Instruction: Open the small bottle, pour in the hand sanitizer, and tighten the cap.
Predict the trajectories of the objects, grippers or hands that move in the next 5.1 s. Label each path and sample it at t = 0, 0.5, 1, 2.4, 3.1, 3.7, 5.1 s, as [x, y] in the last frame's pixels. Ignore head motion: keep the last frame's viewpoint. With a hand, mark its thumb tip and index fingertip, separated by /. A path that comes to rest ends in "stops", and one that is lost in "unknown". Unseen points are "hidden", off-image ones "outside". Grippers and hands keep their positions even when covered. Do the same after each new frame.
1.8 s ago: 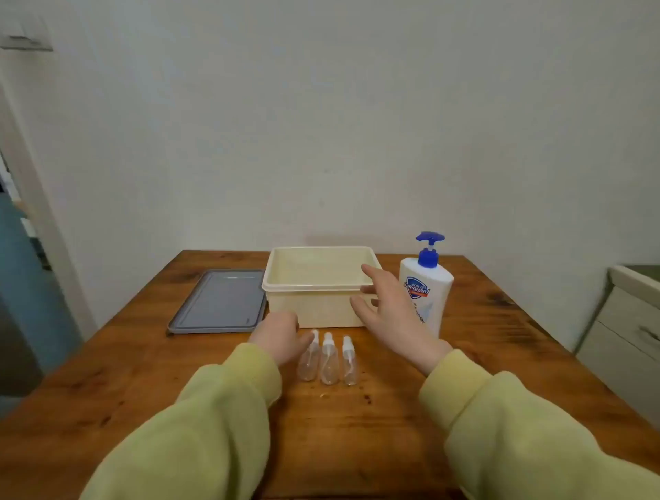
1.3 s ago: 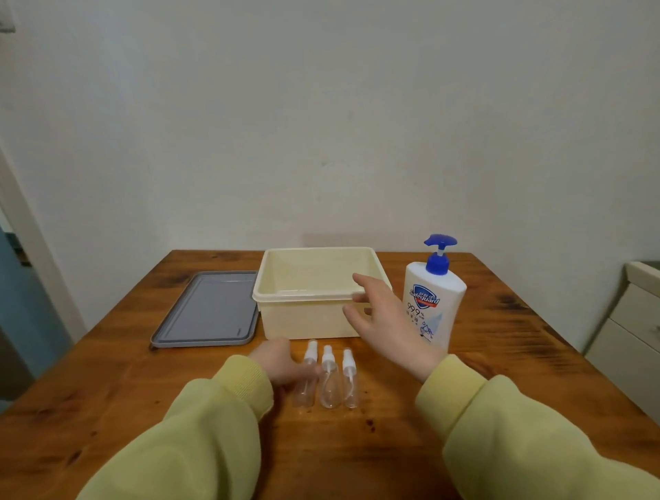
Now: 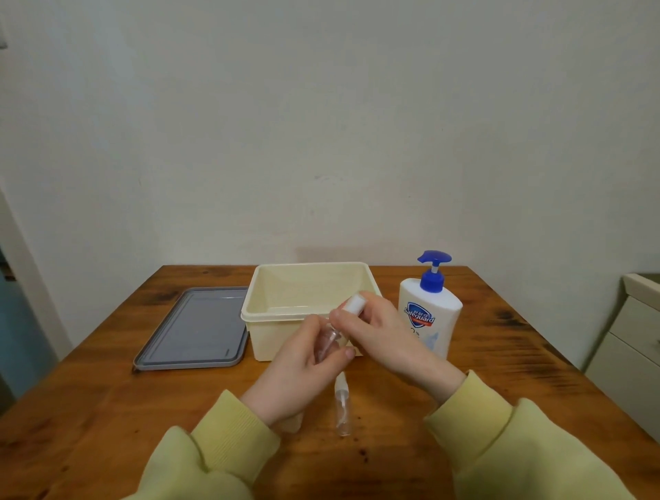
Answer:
small clear plastic bottle: [327, 341] [327, 338] [330, 337] [317, 328] [327, 328] [370, 299] [407, 274]
white spray cap with tube: [353, 307] [353, 301] [353, 305] [366, 360] [368, 380] [371, 386] [371, 386]
left hand: [353, 339]/[345, 329] [352, 332]/[334, 316] [353, 330]/[336, 314] [333, 322]/[315, 311] [343, 322]/[323, 312] [385, 300]/[368, 290] [416, 276]/[407, 261]
right hand: [326, 311]/[329, 317] [327, 297]/[334, 282] [339, 308]/[336, 282] [347, 368]/[360, 353] [347, 389]/[364, 370] [393, 303]/[387, 310] [410, 238]/[396, 239]

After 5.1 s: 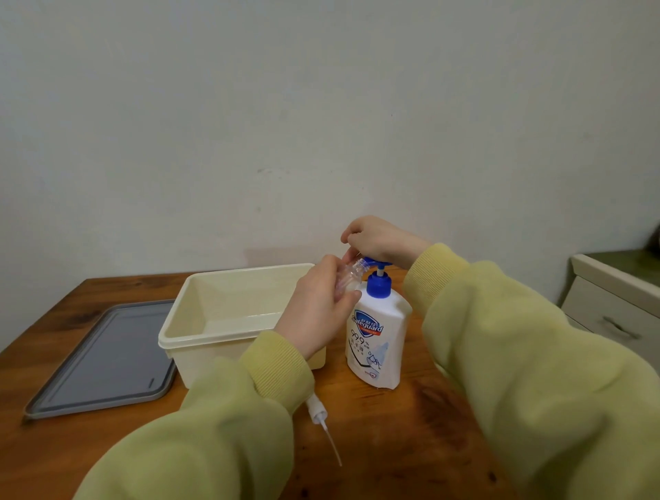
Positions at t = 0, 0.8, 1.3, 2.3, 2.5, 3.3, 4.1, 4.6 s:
left hand: [359, 281]/[348, 264] [360, 282]/[349, 270] [359, 291]/[347, 279] [361, 287]/[349, 273] [360, 296]/[346, 285] [361, 294]/[347, 281] stops
right hand: [356, 236]/[342, 237] [353, 240]/[340, 243] [358, 249]/[341, 251] [351, 240]/[339, 237] [353, 248]/[344, 251] [350, 245]/[344, 253] [341, 237]/[338, 249] [339, 238]/[336, 252]

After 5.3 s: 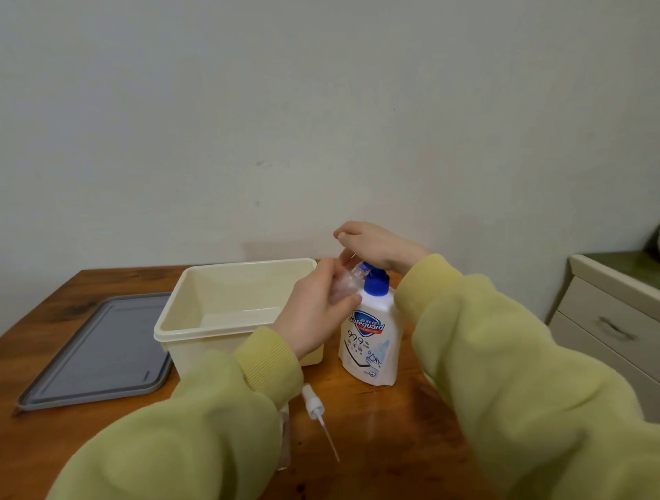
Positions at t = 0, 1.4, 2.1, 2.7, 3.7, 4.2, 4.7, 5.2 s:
right hand: [343, 233]/[335, 242] [341, 235]/[334, 244] [339, 240]/[335, 249] [339, 234]/[336, 246] [340, 239]/[337, 248] [340, 241]/[337, 249] [341, 236]/[339, 245] [331, 243]/[330, 244]

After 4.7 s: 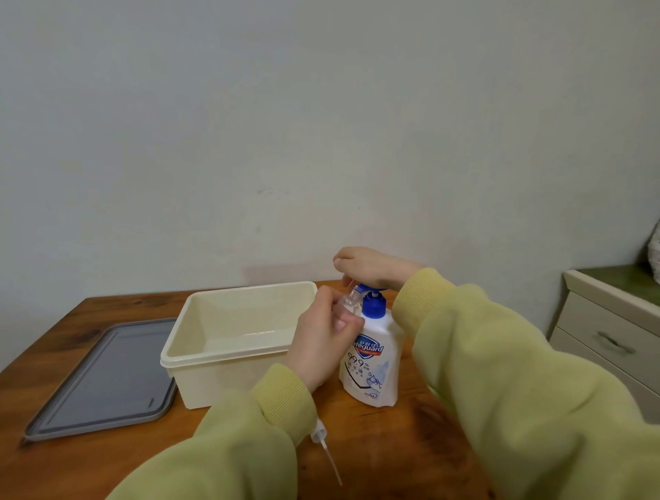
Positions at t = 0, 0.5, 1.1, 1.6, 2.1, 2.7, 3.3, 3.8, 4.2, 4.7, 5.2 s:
small clear plastic bottle: [348, 308] [348, 308] [348, 312] [345, 311] [325, 309] [264, 341] [258, 362] [258, 367] [256, 358] [263, 328] [267, 327]
white spray cap with tube: [320, 432] [320, 432] [320, 432] [320, 432] [320, 432] [320, 432] [320, 432] [309, 423] [299, 348] [307, 237] [297, 224]
left hand: [361, 310]/[351, 296] [366, 314]/[353, 295] [364, 320]/[352, 305] [366, 319]/[353, 302] [346, 316]/[330, 293] [288, 343]/[268, 321] [279, 366]/[262, 342] [280, 370]/[261, 346] [277, 362]/[261, 337] [285, 331]/[270, 307] [290, 331]/[273, 305]
right hand: [339, 261]/[337, 268] [330, 267]/[329, 268] [342, 268]/[339, 274] [332, 247]/[336, 260] [338, 262]/[347, 280] [293, 271]/[303, 288] [301, 417]/[323, 417] [309, 439]/[328, 437] [286, 360]/[298, 360] [295, 250]/[299, 246] [283, 240]/[283, 234]

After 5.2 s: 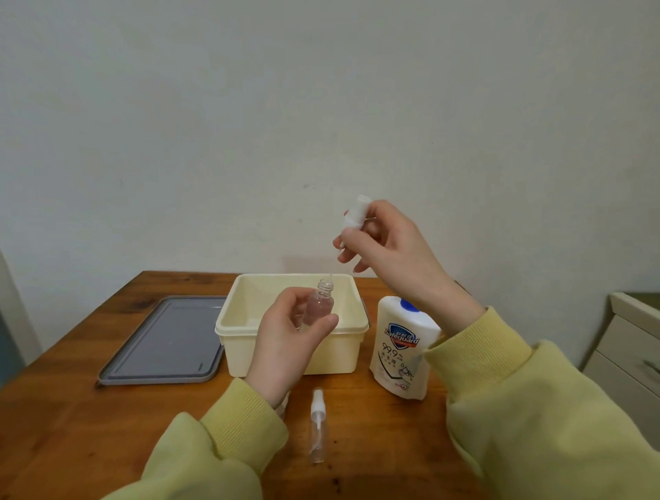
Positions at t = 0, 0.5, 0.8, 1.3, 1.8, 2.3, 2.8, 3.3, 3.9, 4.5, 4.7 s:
small clear plastic bottle: [319, 306] [317, 301] [319, 311] [321, 307] [310, 310] [324, 309] [329, 308] [316, 304] [247, 377] [232, 397] [232, 395]
white spray cap with tube: [356, 214] [330, 261] [329, 271] [334, 264] [322, 269] [341, 266] [337, 261] [325, 262] [245, 339] [232, 365] [231, 362]
left hand: [339, 312]/[325, 288] [340, 305]/[331, 283] [342, 313]/[332, 290] [344, 311]/[331, 292] [339, 306]/[325, 288] [349, 310]/[337, 290] [351, 306]/[340, 282] [330, 290]/[321, 279] [264, 371]/[260, 345] [249, 398]/[236, 369] [248, 398]/[233, 368]
right hand: [343, 228]/[342, 223] [326, 273]/[316, 269] [317, 284]/[325, 292] [306, 270]/[322, 251] [316, 272]/[313, 244] [307, 268]/[325, 259] [319, 269]/[313, 254] [307, 271]/[308, 267] [311, 305]/[313, 293] [329, 311]/[327, 299] [327, 312]/[325, 301]

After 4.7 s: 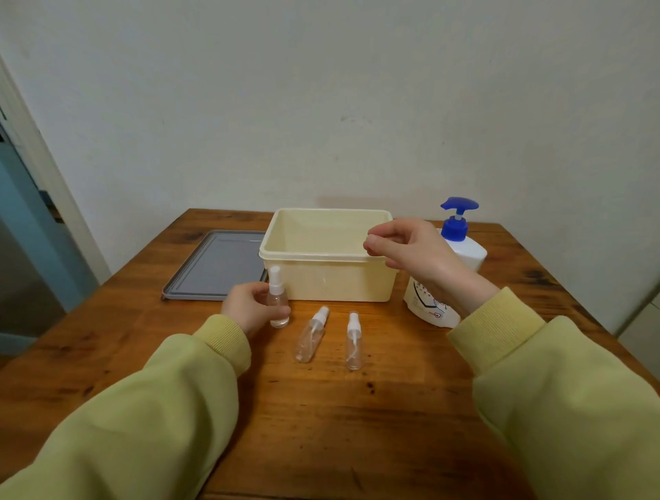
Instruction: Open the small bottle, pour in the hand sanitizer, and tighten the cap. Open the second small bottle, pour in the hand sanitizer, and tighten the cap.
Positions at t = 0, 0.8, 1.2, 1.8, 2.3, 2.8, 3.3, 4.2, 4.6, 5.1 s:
small clear plastic bottle: [277, 307] [279, 293] stops
small clear plastic bottle: [308, 342] [312, 344] [340, 294] [388, 251] [383, 257] [381, 259] [369, 252] [350, 247] [363, 254] [410, 235]
white spray cap with tube: [321, 316] [321, 317] [352, 255] [423, 208] [412, 219] [413, 219] [446, 191] [395, 324] [398, 334] [405, 333]
left hand: [291, 315]/[276, 290] [334, 330]/[309, 320] [355, 278]/[335, 274] [405, 244]/[408, 257] [404, 244]/[395, 245] [401, 245]/[391, 245] [383, 245]/[377, 253] [362, 244]/[357, 244] [376, 249]/[371, 252] [425, 237]/[414, 228]
right hand: [366, 235]/[364, 227] [379, 244]/[377, 237] [375, 228]/[373, 247] [388, 213]/[410, 234] [394, 228]/[388, 213] [383, 219]/[389, 224] [422, 192]/[432, 182] [379, 334]/[389, 321] [378, 328]/[397, 329] [453, 161]/[440, 169]

